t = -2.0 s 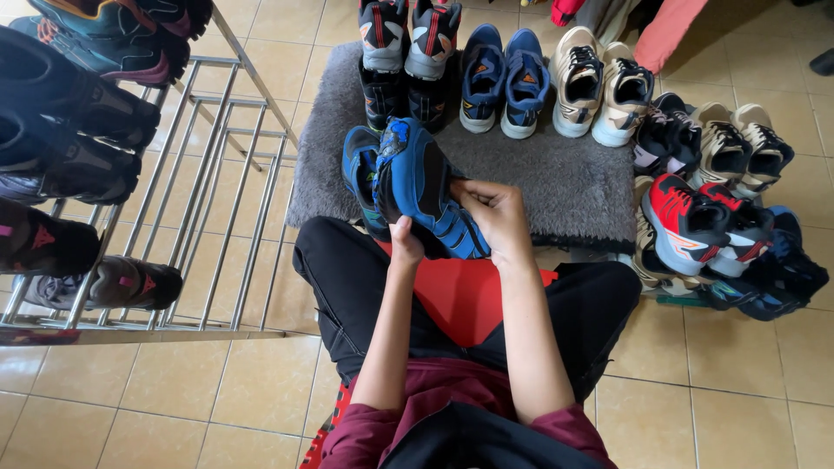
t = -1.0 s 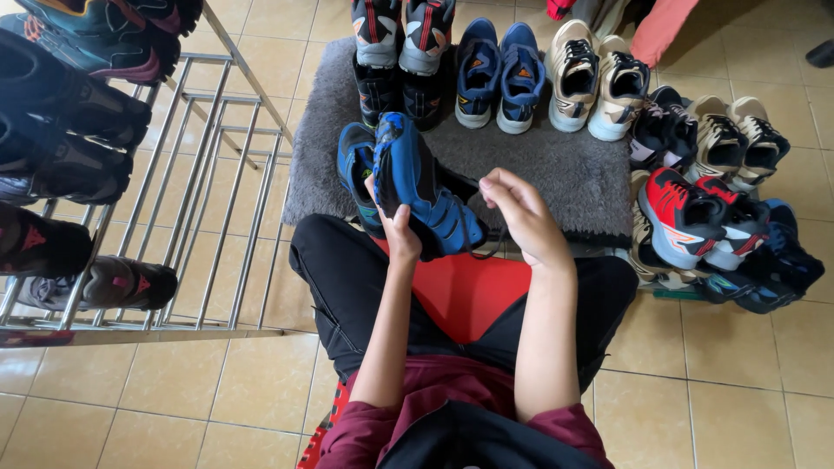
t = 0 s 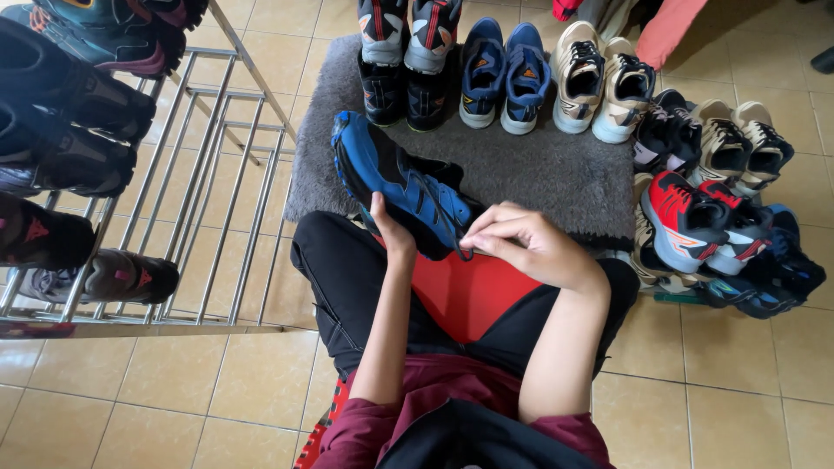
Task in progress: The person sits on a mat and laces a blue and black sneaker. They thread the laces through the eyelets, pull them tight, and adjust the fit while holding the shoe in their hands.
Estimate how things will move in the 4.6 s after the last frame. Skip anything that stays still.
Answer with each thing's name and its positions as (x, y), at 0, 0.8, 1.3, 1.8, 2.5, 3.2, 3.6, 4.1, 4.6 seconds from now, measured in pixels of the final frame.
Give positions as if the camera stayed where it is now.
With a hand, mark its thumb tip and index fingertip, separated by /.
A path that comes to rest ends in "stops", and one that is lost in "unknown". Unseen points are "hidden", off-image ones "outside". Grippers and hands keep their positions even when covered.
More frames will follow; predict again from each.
blue and black sneaker: (401, 185) (440, 195) (408, 193) (406, 194) (425, 191) (437, 192) (443, 200) (441, 192) (421, 187)
black shoelace: (446, 221) (441, 234) (454, 192) (437, 190) (455, 190) (454, 192) (462, 205) (456, 182) (439, 183)
left hand: (374, 191)/(388, 179) (423, 191)/(419, 171) (380, 185)/(398, 174) (366, 176)/(396, 167) (395, 179)/(399, 164) (421, 186)/(407, 165) (433, 189)/(421, 171) (434, 175)/(420, 168) (405, 184)/(396, 164)
right hand: (476, 242)/(464, 250) (458, 199)/(449, 196) (509, 201)/(505, 207) (528, 198)/(524, 207) (468, 202)/(465, 185) (457, 204)/(456, 202) (466, 215)/(467, 216) (464, 174)/(454, 174) (444, 195)/(436, 191)

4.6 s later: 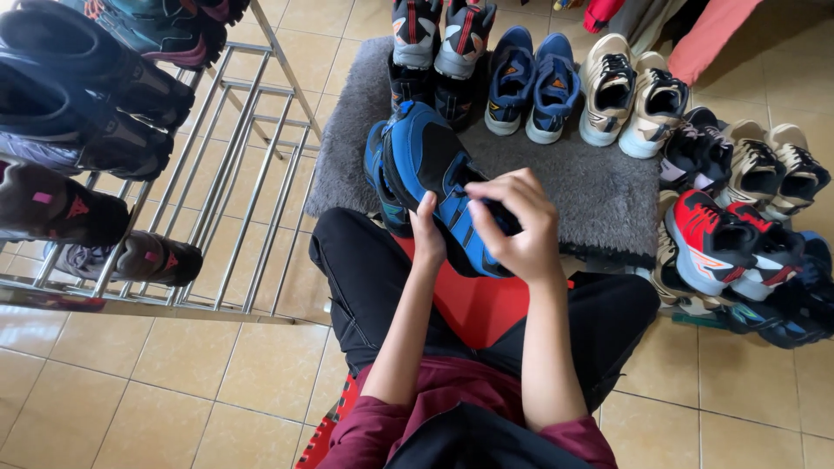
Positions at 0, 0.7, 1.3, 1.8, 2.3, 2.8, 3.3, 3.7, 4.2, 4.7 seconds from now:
blue and black sneaker: (443, 189) (449, 193) (442, 193) (425, 188) (457, 210) (465, 212) (469, 221) (418, 210) (373, 208) (419, 203)
black shoelace: (467, 185) (479, 187) (472, 208) (466, 200) (489, 192) (490, 199) (489, 197) (506, 168) (495, 174) (502, 198)
left hand: (428, 184)/(419, 165) (433, 194)/(428, 171) (407, 188)/(430, 178) (389, 187)/(423, 175) (415, 178)/(442, 176) (433, 185)/(438, 173) (441, 173)/(466, 175) (420, 169)/(457, 169) (421, 172)/(458, 168) (402, 180)/(440, 167)
right hand: (470, 197)/(463, 193) (480, 210)/(484, 213) (501, 236)/(491, 243) (497, 235)/(493, 221) (532, 190)/(526, 194) (505, 206)/(504, 223) (524, 183)/(524, 209) (632, 168)/(616, 186) (673, 202)/(672, 197) (651, 173)/(645, 163)

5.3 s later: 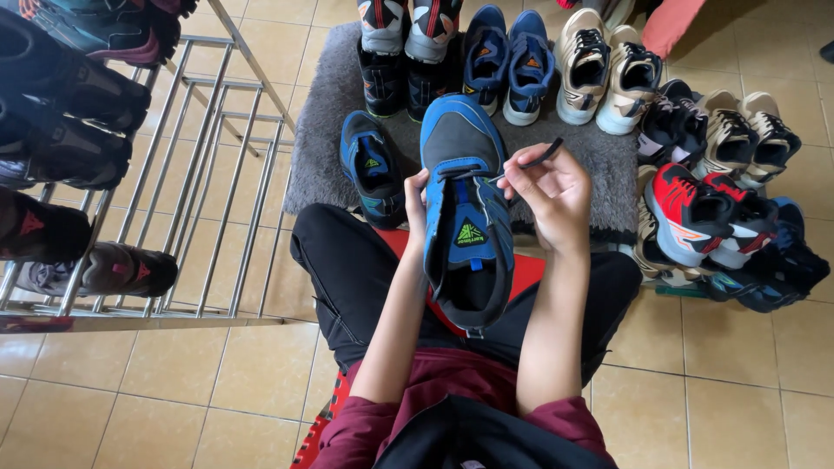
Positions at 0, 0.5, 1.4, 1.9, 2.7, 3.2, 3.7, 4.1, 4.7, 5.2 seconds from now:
blue and black sneaker: (465, 208) (468, 210) (465, 204) (459, 191) (451, 186) (452, 183) (451, 186) (433, 185) (394, 183) (448, 193)
black shoelace: (502, 175) (502, 176) (501, 176) (485, 175) (485, 170) (478, 164) (480, 168) (469, 162) (500, 173) (489, 188)
left hand: (425, 167)/(449, 177) (433, 157)/(457, 163) (422, 178)/(422, 169) (445, 168)/(429, 144) (437, 164)/(419, 142) (441, 177)/(429, 154) (446, 183)/(437, 160) (420, 170)/(425, 162) (368, 179)/(373, 161) (459, 227)/(430, 149)
right hand: (509, 167)/(523, 163) (507, 177)/(520, 162) (510, 181)/(522, 172) (489, 180)/(497, 161) (492, 167)/(490, 182) (490, 165)/(480, 172) (491, 159)/(484, 172) (481, 173)/(490, 181) (643, 169)/(653, 173) (484, 169)/(482, 170)

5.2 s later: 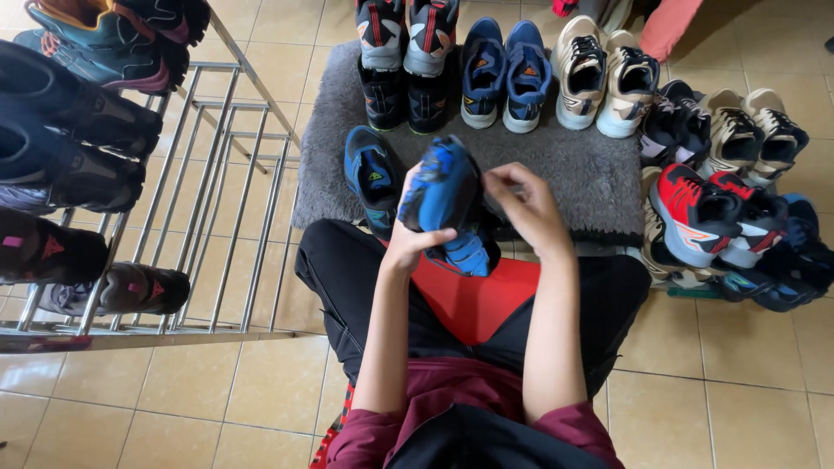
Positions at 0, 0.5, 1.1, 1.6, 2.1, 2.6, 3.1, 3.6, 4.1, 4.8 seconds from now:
blue and black sneaker: (447, 202) (435, 210) (431, 216) (428, 220) (432, 226) (431, 201) (440, 196) (424, 196) stops
black shoelace: (487, 195) (499, 187) (490, 207) (476, 208) (485, 195) (463, 163) (471, 167) (452, 169) (446, 164) (476, 188)
left hand: (459, 235)/(428, 160) (433, 227)/(421, 180) (395, 202)/(419, 189) (386, 192)/(421, 185) (394, 196)/(427, 190) (400, 198)/(418, 182) (440, 203)/(426, 172) (408, 189)/(410, 177) (394, 190)/(406, 180) (388, 192)/(400, 180)
right hand: (481, 177)/(479, 178) (552, 174)/(552, 171) (532, 207)/(535, 201) (545, 212)/(545, 219) (562, 183)/(565, 141) (503, 186)/(496, 187) (469, 194)/(464, 191) (487, 205)/(487, 212) (477, 199)/(483, 213) (552, 193)/(555, 210)

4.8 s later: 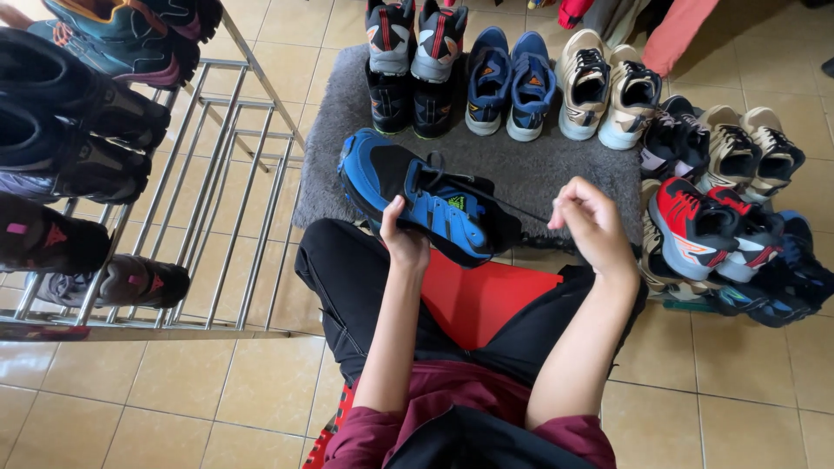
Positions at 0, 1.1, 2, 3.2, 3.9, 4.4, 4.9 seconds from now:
blue and black sneaker: (424, 198) (425, 198) (451, 207) (441, 199) (352, 206) (327, 211) (422, 194)
black shoelace: (482, 193) (457, 197) (478, 194) (472, 192) (482, 171) (503, 187) (509, 172)
left hand: (394, 194)/(407, 182) (415, 203)/(409, 181) (424, 208)/(436, 184) (437, 196)/(416, 171) (319, 189)/(332, 180) (288, 202)/(305, 191) (404, 180)/(389, 170)
right hand: (557, 200)/(560, 218) (483, 220)/(481, 228) (488, 199)/(487, 187) (478, 200)/(471, 207) (625, 172)/(622, 173) (677, 194)/(684, 182) (566, 159)/(564, 152)

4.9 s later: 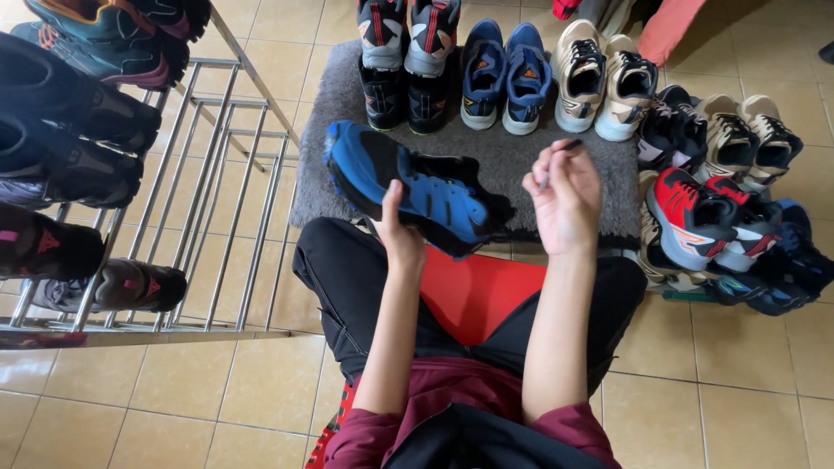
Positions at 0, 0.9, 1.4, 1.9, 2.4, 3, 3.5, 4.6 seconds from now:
blue and black sneaker: (414, 190) (444, 196) (439, 198) (437, 194) (430, 190) (380, 193) (403, 190) (364, 194)
black shoelace: (502, 167) (495, 171) (484, 181) (472, 180) (455, 175) (458, 185) (470, 212) (421, 198)
left hand: (396, 177)/(381, 167) (437, 170)/(407, 161) (432, 172)/(403, 163) (427, 175)/(409, 161) (436, 176)/(405, 159) (358, 174)/(339, 171) (392, 177)/(374, 169) (331, 183)/(328, 180)
right hand: (558, 151)/(556, 145) (475, 186)/(489, 167) (464, 197)/(473, 186) (461, 196)/(462, 184) (443, 186)/(445, 181) (517, 161)/(534, 122) (442, 205)/(427, 196) (475, 212)/(478, 217)

